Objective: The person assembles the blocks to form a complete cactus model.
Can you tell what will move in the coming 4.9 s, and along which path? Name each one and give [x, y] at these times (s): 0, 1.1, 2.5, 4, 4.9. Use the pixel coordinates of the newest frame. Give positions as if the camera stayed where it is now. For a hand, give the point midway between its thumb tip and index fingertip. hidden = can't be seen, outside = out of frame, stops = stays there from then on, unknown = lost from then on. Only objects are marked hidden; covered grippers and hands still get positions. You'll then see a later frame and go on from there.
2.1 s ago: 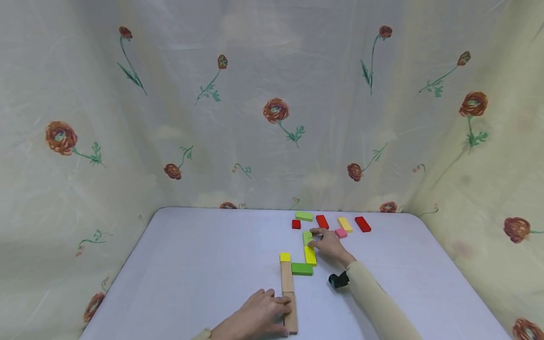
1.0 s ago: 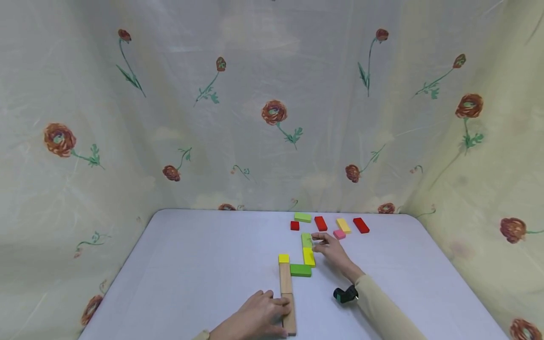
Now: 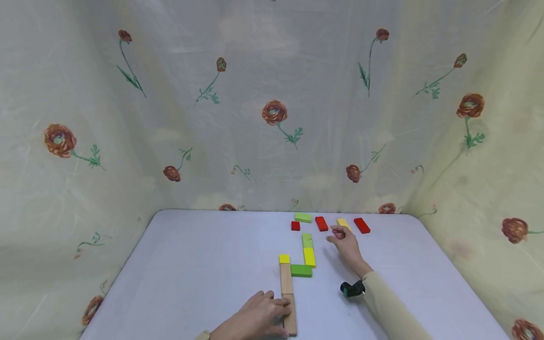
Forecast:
red rectangular block: [362, 226] [362, 226] [361, 229] [327, 223] [285, 242]
right hand: [332, 228] [368, 222] [361, 225] [329, 219] [290, 235]

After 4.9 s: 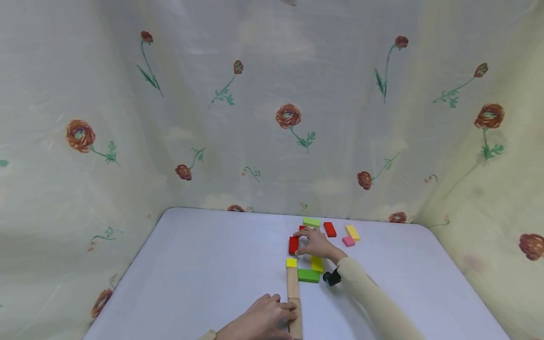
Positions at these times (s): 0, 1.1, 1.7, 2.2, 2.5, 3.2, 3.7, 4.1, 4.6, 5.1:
right hand: [298, 239] [298, 240] [296, 243] [301, 235] [315, 227] [353, 224] [355, 226] [354, 229] stops

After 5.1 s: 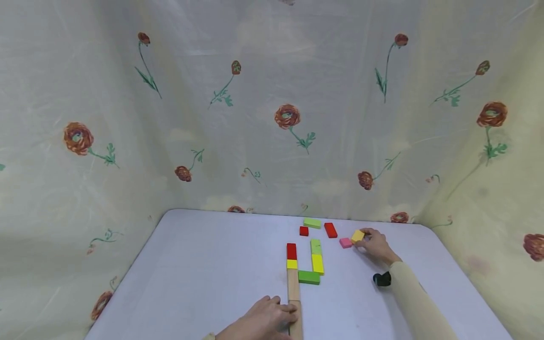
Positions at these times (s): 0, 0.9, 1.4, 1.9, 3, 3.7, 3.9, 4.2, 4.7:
pale yellow rectangular block: [358, 236] [320, 225] [297, 228] [292, 232] [291, 235] stops
right hand: [357, 233] [322, 222] [301, 224] [296, 227] [295, 230] [300, 224] [307, 221] [323, 220] [341, 231]

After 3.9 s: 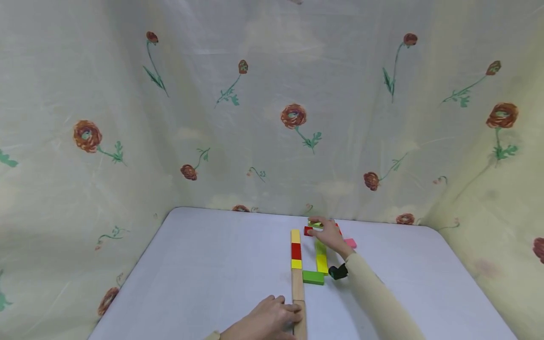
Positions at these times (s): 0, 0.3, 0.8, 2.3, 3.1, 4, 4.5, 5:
small pink block: [351, 243] hidden hidden [350, 243] [337, 233] [301, 225] [298, 224] [297, 224]
right hand: [312, 221] [327, 221] [346, 231] [352, 238] [340, 229] [306, 220] stops

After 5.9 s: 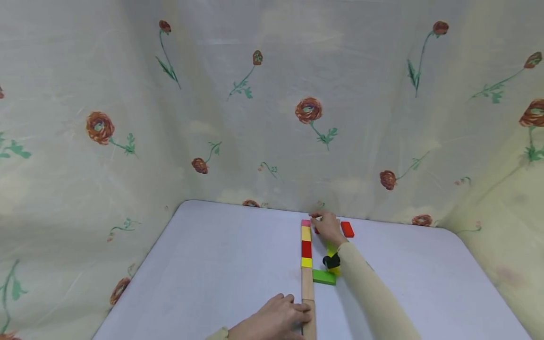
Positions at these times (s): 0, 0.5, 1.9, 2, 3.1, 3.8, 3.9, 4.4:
left hand: [315, 323] [315, 323] [321, 322] [321, 318] [349, 222] [354, 226] stops
right hand: [314, 214] [323, 215] [337, 248] stops

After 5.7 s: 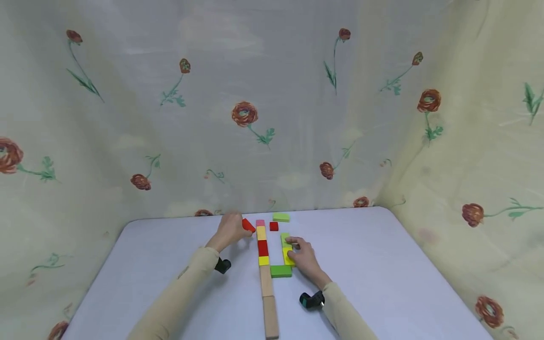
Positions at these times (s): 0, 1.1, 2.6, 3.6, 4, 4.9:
red rectangular block: [248, 226] [242, 237] [241, 258] [250, 267] stops
left hand: [256, 226] [251, 226] [248, 254] [257, 263] [257, 261] [268, 228]

